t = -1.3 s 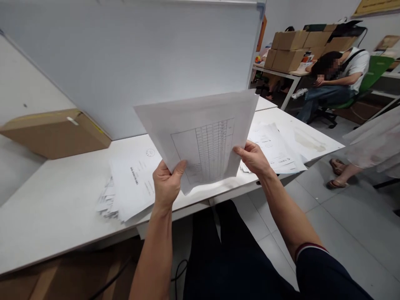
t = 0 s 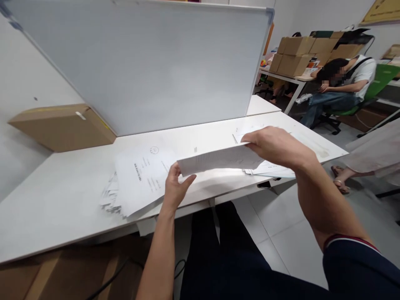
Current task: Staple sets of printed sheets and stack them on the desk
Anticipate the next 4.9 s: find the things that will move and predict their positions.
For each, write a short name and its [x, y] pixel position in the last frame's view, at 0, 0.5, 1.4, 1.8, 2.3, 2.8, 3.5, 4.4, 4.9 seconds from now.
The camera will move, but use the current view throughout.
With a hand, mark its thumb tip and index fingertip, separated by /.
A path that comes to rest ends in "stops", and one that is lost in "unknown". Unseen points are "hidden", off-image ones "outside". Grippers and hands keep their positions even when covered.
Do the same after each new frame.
sheet set with printed table: [217, 159] [214, 169] [247, 191] [245, 187] [248, 175] [163, 160] [146, 178] stops
sheet set with printed form and blank top: [269, 167] [269, 167] [269, 167] [269, 167] [269, 167] [269, 167] [269, 167] [260, 147] [255, 148]
left hand: [193, 174]/[179, 159] [193, 177]/[193, 176] [196, 173]/[203, 161] [196, 176]/[204, 163] [196, 176]/[204, 164] [208, 183]/[215, 176] [207, 183]/[215, 178] [202, 177]/[208, 171] [208, 178]/[213, 173]
right hand: [251, 142]/[250, 149] [243, 153]/[246, 159] [261, 184]/[261, 189] [259, 179]/[261, 185] [265, 170]/[269, 176] [192, 154]/[194, 158] [193, 154]/[193, 151] [248, 161]/[251, 166] [253, 157]/[253, 162]

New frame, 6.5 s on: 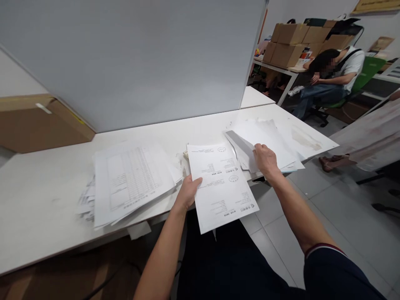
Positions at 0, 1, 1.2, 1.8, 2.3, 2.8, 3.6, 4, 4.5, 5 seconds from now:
sheet set with printed form and blank top: [220, 184] [217, 178] [217, 178] [209, 143] [209, 145] [223, 158] [244, 185] [241, 184] [204, 151] [128, 178]
left hand: [208, 178]/[208, 172] [202, 173]/[203, 172] [202, 174]/[204, 170] [189, 161]/[190, 155] [189, 160]/[191, 156] [193, 168]/[194, 166] [190, 175]/[197, 160] [189, 176]/[197, 164] [197, 183]/[200, 180] [193, 184]/[192, 171]
right hand: [258, 151]/[256, 150] [210, 183]/[214, 183] [237, 161]/[241, 155] [242, 143]/[240, 141] [234, 150]/[231, 146] [250, 158]/[250, 162] [259, 178]/[259, 183] [255, 177]/[255, 181] [233, 155]/[229, 153] [157, 164]/[160, 168]

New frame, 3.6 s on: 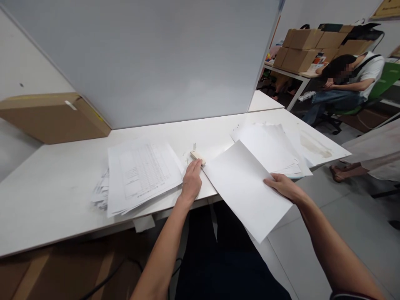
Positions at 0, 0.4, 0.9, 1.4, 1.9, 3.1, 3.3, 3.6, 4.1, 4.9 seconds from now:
sheet set with printed form and blank top: [248, 187] [246, 186] [211, 151] [139, 172] [136, 176] stops
blank white sheet set: [267, 148] [267, 148] [267, 148] [267, 148] [267, 148] [231, 151] [219, 165] [221, 173] [218, 182] [215, 185]
left hand: [195, 173]/[203, 160] [194, 175]/[203, 163] [202, 182]/[204, 179] [198, 182]/[198, 170] [206, 182]/[209, 171] [200, 168]/[209, 163] [196, 169]/[205, 168] [197, 171]/[201, 167] [204, 175]/[204, 173] [199, 172]/[203, 171]
right hand: [264, 181]/[264, 186] [260, 180]/[260, 184] [239, 157]/[235, 155] [165, 161]/[168, 165] [245, 154]/[251, 149] [253, 164]/[251, 170] [248, 169]/[248, 176] [250, 169]/[249, 177] [240, 150]/[242, 148] [231, 158]/[232, 162]

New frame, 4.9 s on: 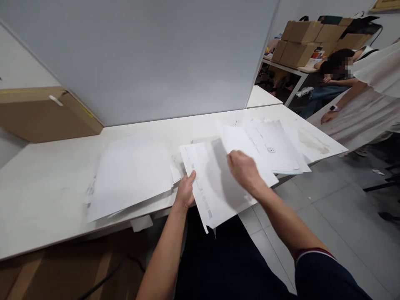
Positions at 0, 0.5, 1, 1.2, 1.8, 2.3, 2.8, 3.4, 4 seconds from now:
blank white sheet set: [214, 183] [219, 179] [216, 179] [210, 159] [211, 142] [210, 140] [235, 157] [240, 175] [249, 197]
left hand: [196, 170]/[201, 169] [192, 167]/[200, 169] [198, 170]/[202, 168] [189, 161]/[193, 155] [186, 160]/[187, 154] [181, 160]/[186, 155] [194, 169]/[176, 152] [194, 169]/[195, 168] [191, 167]/[203, 159]
right hand: [230, 156]/[231, 160] [198, 188]/[196, 189] [238, 158]/[238, 157] [243, 148]/[241, 150] [237, 147]/[232, 143] [237, 156]/[232, 155] [271, 150]/[267, 153] [266, 164]/[269, 169] [263, 190]/[259, 193]

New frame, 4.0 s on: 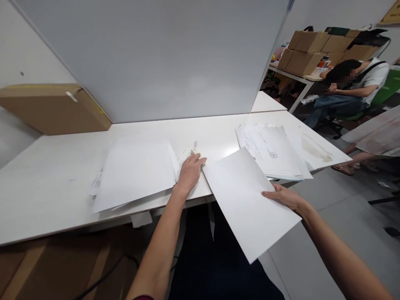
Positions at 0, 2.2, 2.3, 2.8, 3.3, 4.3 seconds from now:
blank white sheet set: [249, 200] [128, 172] [136, 176] stops
sheet set with round stamp and QR code: [267, 150] [267, 150] [267, 150] [267, 150] [265, 149] [235, 165]
left hand: [194, 167]/[205, 159] [213, 180]/[218, 169] [209, 180]/[218, 171] [207, 178]/[218, 172] [208, 178]/[218, 171] [219, 170]/[215, 163]
right hand: [263, 194]/[259, 197] [153, 153]/[163, 158] [168, 149]/[178, 156] [245, 155]/[253, 154] [255, 152]/[254, 156] [261, 166]/[259, 168]

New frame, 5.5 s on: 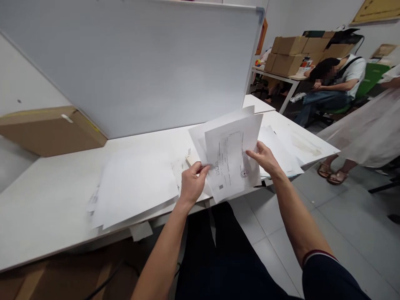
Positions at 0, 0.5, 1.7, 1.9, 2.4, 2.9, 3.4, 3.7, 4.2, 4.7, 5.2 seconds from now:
sheet set with round stamp and QR code: [230, 156] [207, 144] [200, 145] [204, 153] [216, 173] [222, 179] [238, 205] [237, 199] [236, 197] [199, 160] [132, 180]
left hand: [209, 167]/[205, 175] [174, 164]/[173, 172] [180, 163]/[180, 160] [181, 168]/[163, 158] [193, 181]/[192, 178] [187, 172]/[187, 170] [188, 173]/[193, 164] [186, 178]/[195, 165] [187, 179]/[197, 168] unknown

